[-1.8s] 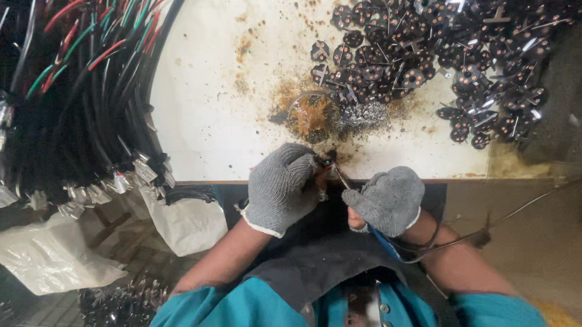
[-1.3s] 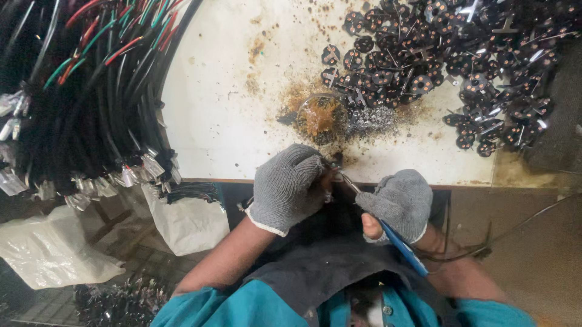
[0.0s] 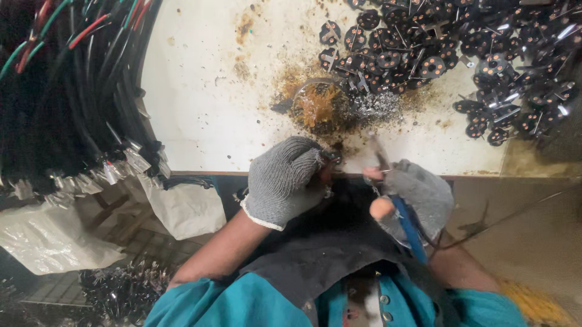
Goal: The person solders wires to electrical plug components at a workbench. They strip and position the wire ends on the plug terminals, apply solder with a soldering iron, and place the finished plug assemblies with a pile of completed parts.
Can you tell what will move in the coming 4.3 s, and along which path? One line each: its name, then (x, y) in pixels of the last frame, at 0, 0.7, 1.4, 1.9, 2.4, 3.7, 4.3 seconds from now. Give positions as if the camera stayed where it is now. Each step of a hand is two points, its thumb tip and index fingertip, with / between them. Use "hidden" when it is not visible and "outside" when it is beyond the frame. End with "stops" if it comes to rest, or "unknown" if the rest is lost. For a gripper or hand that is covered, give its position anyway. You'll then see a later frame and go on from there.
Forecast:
blue-handled soldering iron: (398, 202) (378, 180) (411, 161) (381, 215) (379, 214) (512, 146) (463, 162)
round black terminal disc: hidden hidden hidden hidden hidden (475, 109) (433, 132)
right hand: (372, 198)/(379, 185) (347, 174)/(339, 163) (369, 144)/(372, 139) (361, 209)/(362, 194) (361, 207)/(359, 195) (454, 117)/(482, 107) (425, 137)/(439, 149)

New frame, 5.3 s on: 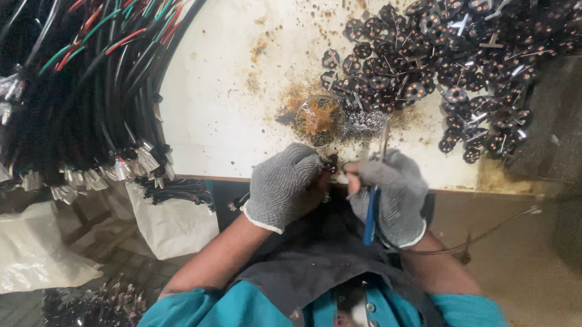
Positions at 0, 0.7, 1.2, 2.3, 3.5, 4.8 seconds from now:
blue-handled soldering iron: (376, 184) (374, 190) (399, 176) (363, 161) (429, 198) (407, 202)
black cable with red and green wires: hidden hidden hidden hidden (314, 198) (324, 206)
round black terminal disc: (348, 169) (352, 155) stops
left hand: (323, 176)/(316, 172) (325, 175)/(315, 171) (317, 174)/(311, 170) (399, 233)/(419, 227) (297, 211)/(295, 201) (337, 205)/(329, 209)
right hand: (353, 166)/(354, 161) (352, 181)/(352, 181) (342, 173)/(360, 156) (343, 171)/(349, 164) (367, 198)/(376, 181) (352, 205)/(357, 201)

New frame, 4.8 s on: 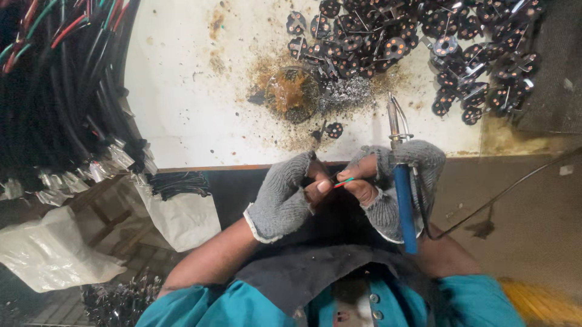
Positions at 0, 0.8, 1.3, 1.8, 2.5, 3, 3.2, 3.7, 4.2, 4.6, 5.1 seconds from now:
blue-handled soldering iron: (401, 173) (396, 165) (392, 162) (391, 162) (375, 151) (361, 162) (355, 163) (366, 201) (358, 209) (356, 205) (369, 207)
black cable with red and green wires: (314, 186) (299, 184) (297, 177) (295, 169) (241, 126) (232, 147) (271, 170) (290, 166) (294, 166) stops
round black terminal disc: (334, 130) (334, 130) (334, 130) (334, 130) (332, 129) (323, 142) (314, 141) stops
left hand: (327, 184)/(320, 189) (326, 189)/(321, 175) (327, 179)/(324, 172) (327, 174)/(322, 165) (273, 121)/(261, 123) (269, 134)/(258, 137) (297, 163)/(288, 162) (302, 169)/(300, 155) (303, 167)/(305, 150) stops
right hand: (343, 182)/(348, 178) (345, 178)/(348, 170) (337, 170)/(344, 166) (342, 167)/(343, 165) (335, 137)/(352, 123) (326, 149)/(341, 151) (315, 166)/(328, 144) (342, 207)/(348, 178) (345, 206)/(344, 192) (350, 211)/(352, 204) (357, 202)/(353, 188)

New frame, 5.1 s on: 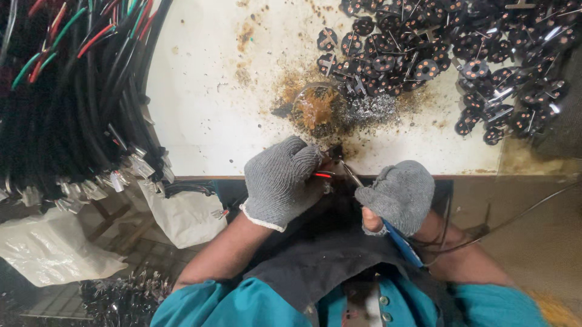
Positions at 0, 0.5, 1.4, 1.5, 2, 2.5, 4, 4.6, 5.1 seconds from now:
blue-handled soldering iron: (379, 215) (368, 214) (402, 197) (392, 189) (380, 174) (386, 174) (410, 175) (408, 180) (395, 186)
black cable with red and green wires: (314, 174) (315, 176) (313, 171) (314, 171) (316, 173) (316, 178) (263, 136) (269, 137) (264, 168)
round black terminal disc: (335, 152) (335, 152) (335, 152) (335, 152) (333, 154) (335, 152) (267, 85) (274, 86) (264, 115)
left hand: (321, 177)/(324, 160) (326, 178)/(324, 159) (319, 174)/(321, 163) (321, 173)/(319, 163) (324, 177)/(322, 155) (328, 188)/(323, 165) (287, 132)/(271, 132) (292, 134)/(280, 135) (289, 157)/(281, 166)
right hand: (367, 209)/(363, 196) (359, 215)/(359, 209) (368, 196)/(372, 174) (357, 183)/(366, 171) (343, 166)/(337, 154) (329, 174)/(333, 166) (363, 159)/(365, 158) (357, 165)/(361, 161) (346, 173)/(352, 158)

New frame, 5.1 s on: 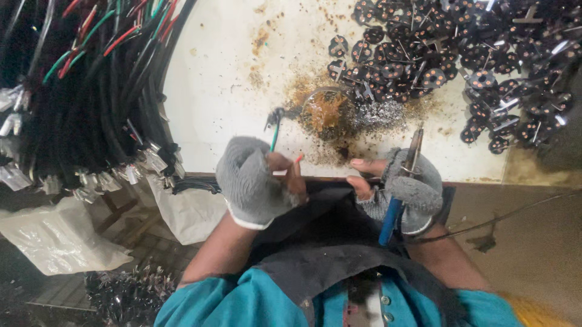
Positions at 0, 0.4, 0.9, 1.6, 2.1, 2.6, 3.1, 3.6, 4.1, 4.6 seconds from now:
blue-handled soldering iron: (400, 191) (405, 200) (374, 187) (372, 190) (383, 211) (377, 224) (377, 218) (385, 220) (379, 223) (373, 219)
black cable with red and green wires: (273, 168) (318, 200) (321, 177) (325, 175) stops
round black terminal disc: (276, 116) (349, 177) (336, 171) (331, 166) stops
left hand: (298, 158)/(289, 167) (337, 220)/(327, 215) (324, 183)/(319, 176) (325, 179)/(323, 169) (328, 175)/(323, 168) (330, 179)/(326, 171) (332, 174)/(329, 165) stops
right hand: (352, 177)/(358, 162) (349, 190)/(358, 174) (344, 177)/(351, 177) (345, 179)/(345, 168) (352, 222)/(363, 186) (358, 209)/(362, 212) (361, 208)/(368, 215) (371, 213)/(367, 199) (371, 213)/(375, 223) (371, 202)/(371, 218)

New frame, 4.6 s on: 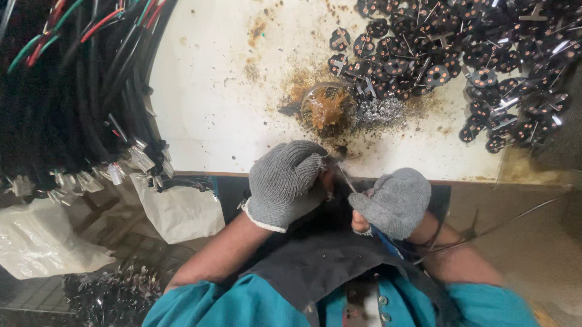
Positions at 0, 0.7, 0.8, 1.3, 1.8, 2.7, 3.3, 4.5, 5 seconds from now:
blue-handled soldering iron: (366, 216) (489, 134) (476, 113) (498, 144) (505, 141) (374, 192) (372, 169) (381, 185) (391, 184)
black cable with red and green wires: (325, 171) (325, 168) (324, 167) (326, 169) (326, 169) (328, 169) (324, 169) (321, 169) (301, 174)
round black terminal disc: (329, 163) (333, 162) (333, 162) (334, 163) (334, 162) (334, 161) (331, 162) (336, 167) (343, 169)
round black terminal disc: hidden hidden hidden (453, 110) (446, 104) (350, 159) (347, 147) stops
left hand: (328, 174)/(326, 165) (331, 169)/(323, 167) (333, 168)/(324, 165) (333, 167)/(325, 166) (334, 168)/(326, 166) (328, 166)/(326, 162) (320, 176)/(318, 166) (327, 172)/(317, 170) (298, 184)/(300, 158)
right hand: (365, 200)/(365, 215) (451, 115)/(459, 109) (443, 94)/(448, 88) (450, 109)/(473, 115) (443, 112)/(469, 110) (350, 173)/(346, 168) (351, 155)/(351, 160) (334, 182)/(346, 154) (337, 179)/(350, 166)

